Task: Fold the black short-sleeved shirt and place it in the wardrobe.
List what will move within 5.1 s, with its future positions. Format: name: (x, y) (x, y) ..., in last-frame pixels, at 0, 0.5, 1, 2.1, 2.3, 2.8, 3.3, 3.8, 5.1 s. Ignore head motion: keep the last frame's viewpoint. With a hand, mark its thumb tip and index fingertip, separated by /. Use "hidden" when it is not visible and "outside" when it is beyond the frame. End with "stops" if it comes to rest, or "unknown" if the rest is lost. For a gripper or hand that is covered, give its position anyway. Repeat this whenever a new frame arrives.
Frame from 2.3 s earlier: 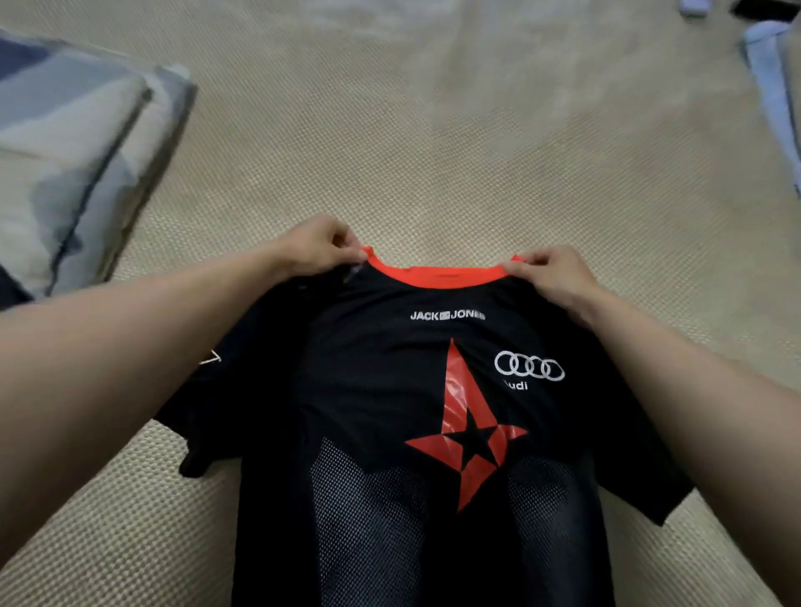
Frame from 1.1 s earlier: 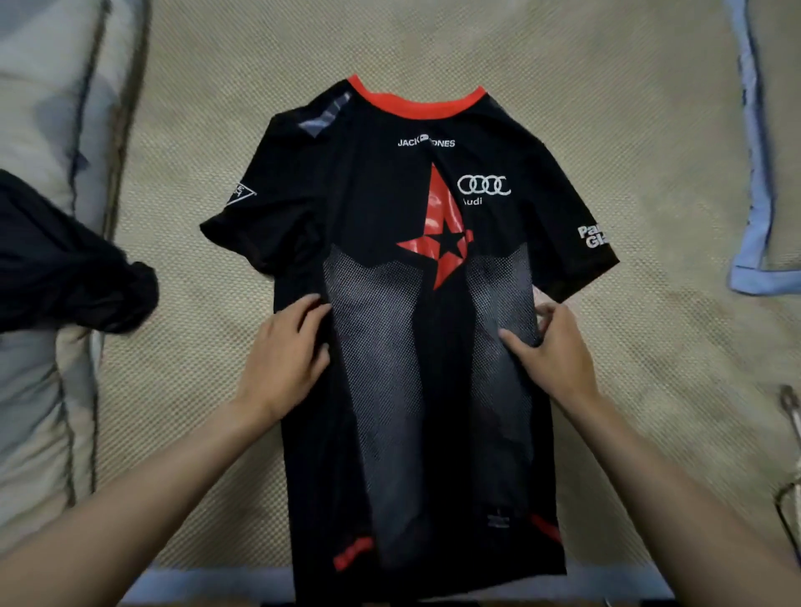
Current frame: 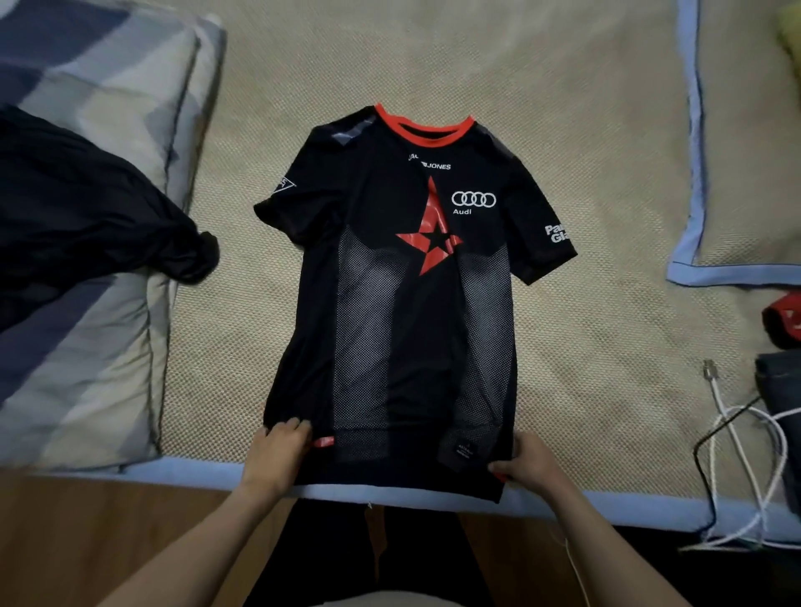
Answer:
black jersey with red collar and Audi logo: (411, 307) (396, 316) (398, 319) (390, 311) (397, 303) (380, 285) (411, 281) (434, 300) (444, 289)
left hand: (301, 460)/(301, 445) (234, 470)/(240, 458) (269, 422)/(256, 420) (211, 223)/(213, 221) (220, 227)/(227, 238) (260, 174)/(265, 184) (374, 94)/(392, 91) (420, 167)/(432, 158) (430, 138)/(431, 144)
right hand: (492, 474)/(497, 454) (508, 498)/(528, 498) (495, 468)/(518, 468) (351, 237)/(356, 223) (307, 239)/(297, 213) (268, 226)/(284, 195) (445, 202)/(441, 190) (506, 251)/(545, 254) (544, 261)/(543, 250)

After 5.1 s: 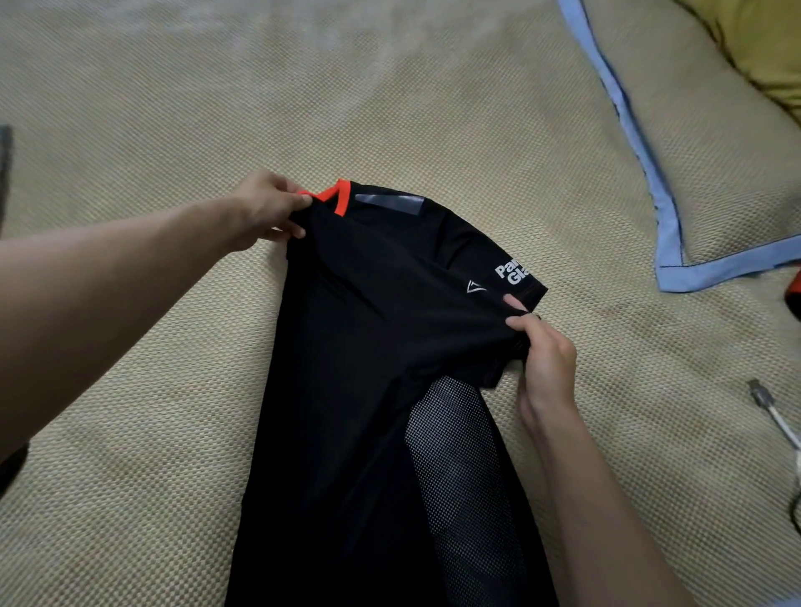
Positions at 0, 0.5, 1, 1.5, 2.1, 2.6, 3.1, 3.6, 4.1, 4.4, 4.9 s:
black jersey with red collar and Audi logo: (382, 400) (392, 392) (406, 381) (409, 434) (398, 492) (395, 572) (407, 596) (421, 477) (430, 486) (435, 474) (428, 432)
left hand: (308, 195)/(311, 202) (305, 188)/(310, 190) (347, 159)/(352, 163) (316, 357)/(324, 350) outside outside outside outside (463, 383)/(467, 377) (468, 379)/(484, 360) (484, 349)/(448, 276)
right hand: (508, 321)/(502, 306) (524, 296)/(515, 285) (538, 275)/(538, 264) (524, 322)/(558, 302) outside/(529, 597) outside outside outside outside/(544, 605) outside (530, 311)/(510, 319)

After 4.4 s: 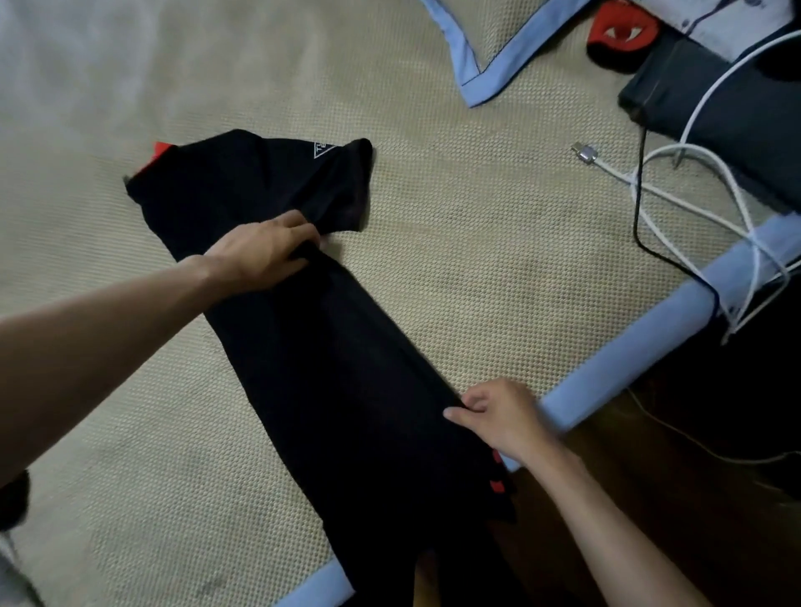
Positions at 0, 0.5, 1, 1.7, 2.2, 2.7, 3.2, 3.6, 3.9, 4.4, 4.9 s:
black jersey with red collar and Audi logo: (313, 344) (309, 320) (302, 297) (285, 296) (200, 274) (304, 363) (309, 363) (352, 414) (349, 418) (354, 422) (305, 569)
left hand: (307, 261)/(317, 240) (319, 233)/(272, 188) (268, 187)/(244, 159) (181, 182)/(173, 184) (57, 183)/(27, 134) (202, 385)/(214, 367) (213, 276)/(210, 276) (299, 517)/(312, 496) (317, 414)/(307, 369) (324, 438)/(273, 428) (199, 492)/(235, 449)
right hand: (444, 411)/(473, 424) (333, 180)/(339, 198) (327, 150)/(340, 134) (236, 194)/(245, 191) (187, 150)/(169, 119) (366, 273)/(351, 261) (299, 252)/(303, 235) (454, 470)/(421, 445) (330, 405)/(318, 366) (382, 393)/(434, 350) (413, 513)/(432, 462)

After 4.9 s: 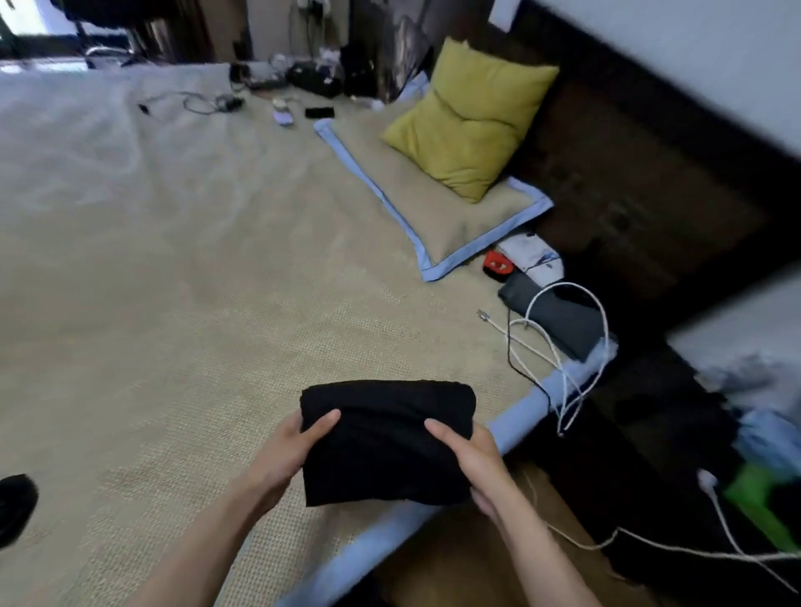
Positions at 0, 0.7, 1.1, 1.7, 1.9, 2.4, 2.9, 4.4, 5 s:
black jersey with ASTRALIS lettering: (15, 507) hidden hidden hidden hidden hidden hidden outside outside

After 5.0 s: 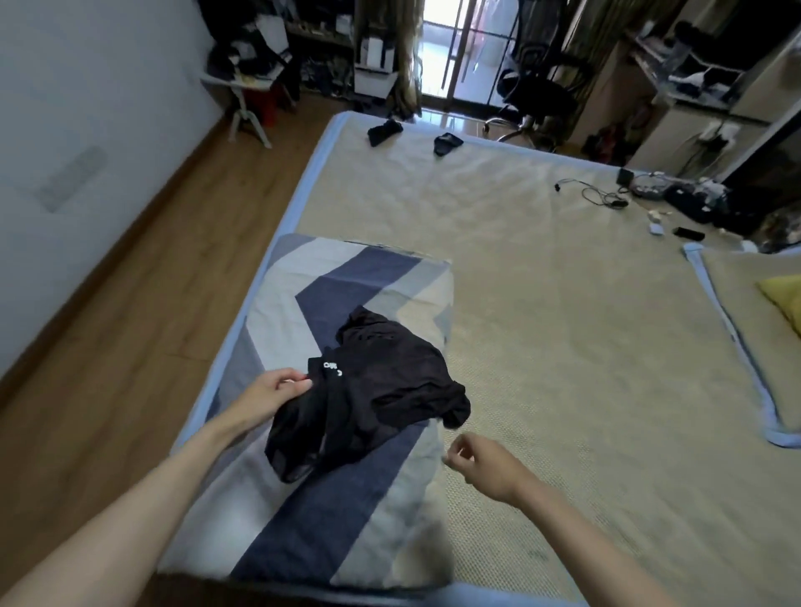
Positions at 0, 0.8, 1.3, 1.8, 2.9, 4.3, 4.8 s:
black jersey with ASTRALIS lettering: (363, 394) (428, 379) (528, 374) (581, 382) (682, 443) outside outside
left hand: (308, 387)/(307, 396) (462, 206)/(533, 146) (530, 246)/(536, 209) (569, 158)/(542, 159) (688, 97)/(633, 134) outside unknown
right hand: (443, 457)/(453, 462) (465, 256)/(500, 187) (618, 208)/(604, 227) outside/(774, 99) outside unknown

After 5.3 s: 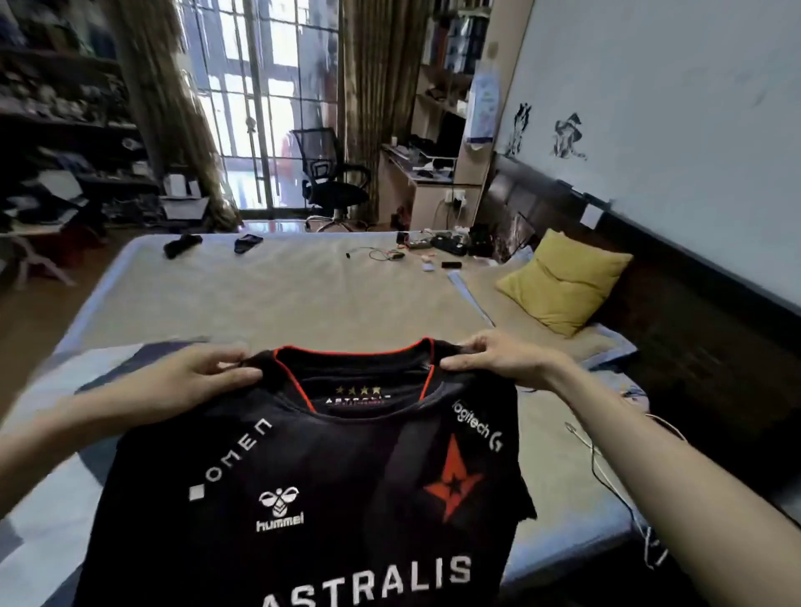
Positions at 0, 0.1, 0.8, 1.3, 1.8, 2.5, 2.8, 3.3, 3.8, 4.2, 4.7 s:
black jersey with ASTRALIS lettering: (332, 507) (345, 491) (347, 469) (337, 460) (341, 434) (349, 436) (343, 445) (334, 460) (333, 450) (326, 444) (332, 453)
left hand: (267, 379)/(268, 390) (283, 425)/(286, 426) (303, 398)/(295, 409) (296, 380)/(290, 381) (396, 409)/(391, 394) (398, 408)/(390, 392) (386, 414)/(380, 397) (271, 442)/(271, 451) (290, 433)/(285, 431) (222, 399)/(212, 411) (223, 422)/(213, 432)
right hand: (443, 371)/(459, 387) (429, 405)/(453, 409) (370, 382)/(384, 392) (361, 366)/(378, 374) (421, 396)/(424, 399) (460, 390)/(466, 387) (422, 414)/(424, 401) (307, 421)/(301, 415) (280, 422)/(290, 425) (275, 435)/(286, 434) (269, 443)/(272, 425)

